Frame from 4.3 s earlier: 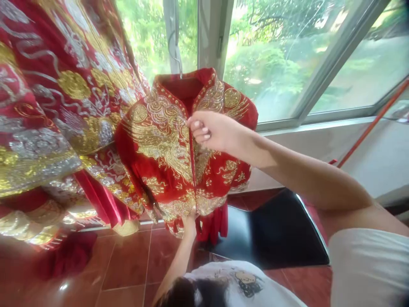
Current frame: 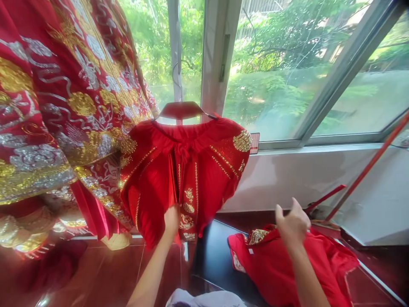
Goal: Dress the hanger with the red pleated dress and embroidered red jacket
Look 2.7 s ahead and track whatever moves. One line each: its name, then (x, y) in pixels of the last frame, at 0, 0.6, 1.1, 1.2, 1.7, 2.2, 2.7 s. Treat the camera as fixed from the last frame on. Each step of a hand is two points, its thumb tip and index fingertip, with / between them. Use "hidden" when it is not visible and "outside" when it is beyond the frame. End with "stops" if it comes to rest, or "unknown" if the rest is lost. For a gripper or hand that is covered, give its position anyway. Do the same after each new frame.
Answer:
red pleated dress: (185, 175) (189, 194) (186, 187) (186, 188) (186, 181) (186, 184) (183, 186)
left hand: (178, 201)/(180, 206) (180, 169)/(186, 165) (178, 180)/(178, 177) (179, 176)/(179, 169) (175, 174)/(179, 180) (171, 173)/(178, 179) (161, 152)/(140, 142)

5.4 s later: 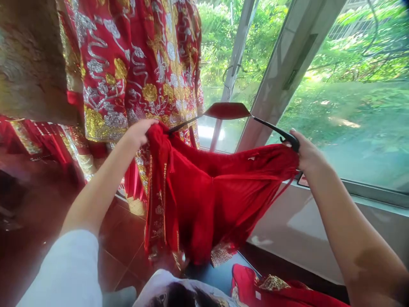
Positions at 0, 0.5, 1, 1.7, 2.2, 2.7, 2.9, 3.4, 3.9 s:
red pleated dress: (204, 198) (211, 194) (227, 193) (230, 182) (207, 181) (204, 180) (205, 179) (207, 180) (208, 177)
right hand: (284, 127)/(290, 142) (283, 127)/(282, 147) (294, 160)/(288, 149) (286, 115)/(278, 115) (267, 122)/(263, 120) (243, 111)/(234, 112) (241, 113)/(236, 117) (252, 121)/(246, 118) (269, 132)/(271, 141)

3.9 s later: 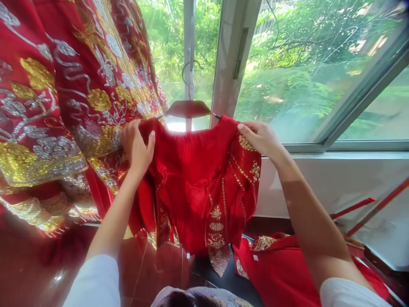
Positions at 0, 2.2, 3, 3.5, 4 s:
red pleated dress: (195, 183) (192, 203) (195, 182) (190, 187) (188, 186)
left hand: (153, 136)/(145, 128) (207, 141)/(191, 158) (148, 120)/(153, 134) unknown
right hand: (238, 127)/(240, 134) (184, 113)/(196, 114) (225, 115)/(235, 131) (236, 166)/(238, 165) (209, 176)/(227, 195)

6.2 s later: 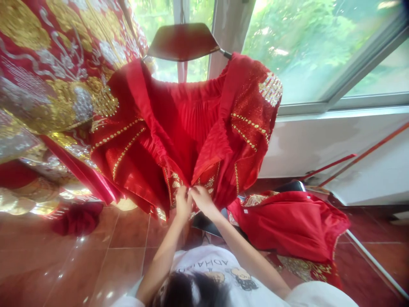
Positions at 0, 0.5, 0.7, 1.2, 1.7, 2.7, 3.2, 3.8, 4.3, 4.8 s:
red pleated dress: (189, 141) (188, 139) (184, 140) (187, 143) (185, 148) (188, 156) (189, 156) (189, 154) stops
left hand: (190, 191)/(190, 195) (191, 189)/(191, 190) (186, 183)/(186, 182) (187, 178)/(190, 180) (190, 176)/(192, 182) (132, 129)/(133, 135) (158, 149)/(150, 157) (183, 152)/(181, 156) (192, 178)/(192, 185) (177, 166)/(183, 164)
right hand: (190, 189)/(191, 195) (189, 176)/(191, 183) (190, 177)/(193, 185) (186, 166)/(189, 171) (182, 155)/(180, 161) (238, 110)/(232, 107) (227, 137)/(228, 130) (194, 157)/(196, 163) (188, 164)/(190, 165) (189, 166)/(191, 167)

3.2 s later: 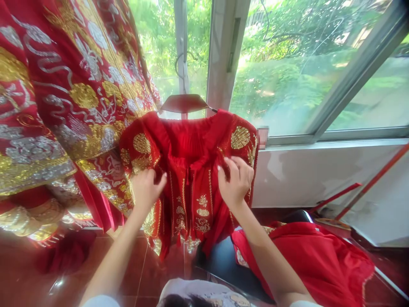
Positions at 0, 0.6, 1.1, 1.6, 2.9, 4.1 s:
red pleated dress: (190, 181) (190, 179) (192, 178) (191, 177) (193, 171) (190, 183)
left hand: (163, 173)/(156, 181) (185, 177)/(183, 181) (193, 202)/(193, 209) (180, 190)/(185, 188) (150, 199)/(152, 199) (102, 131)/(106, 144)
right hand: (221, 165)/(222, 160) (195, 182)/(196, 188) (189, 188)/(191, 189) (190, 190)/(192, 191) (192, 192)/(195, 198) (245, 138)/(248, 142)

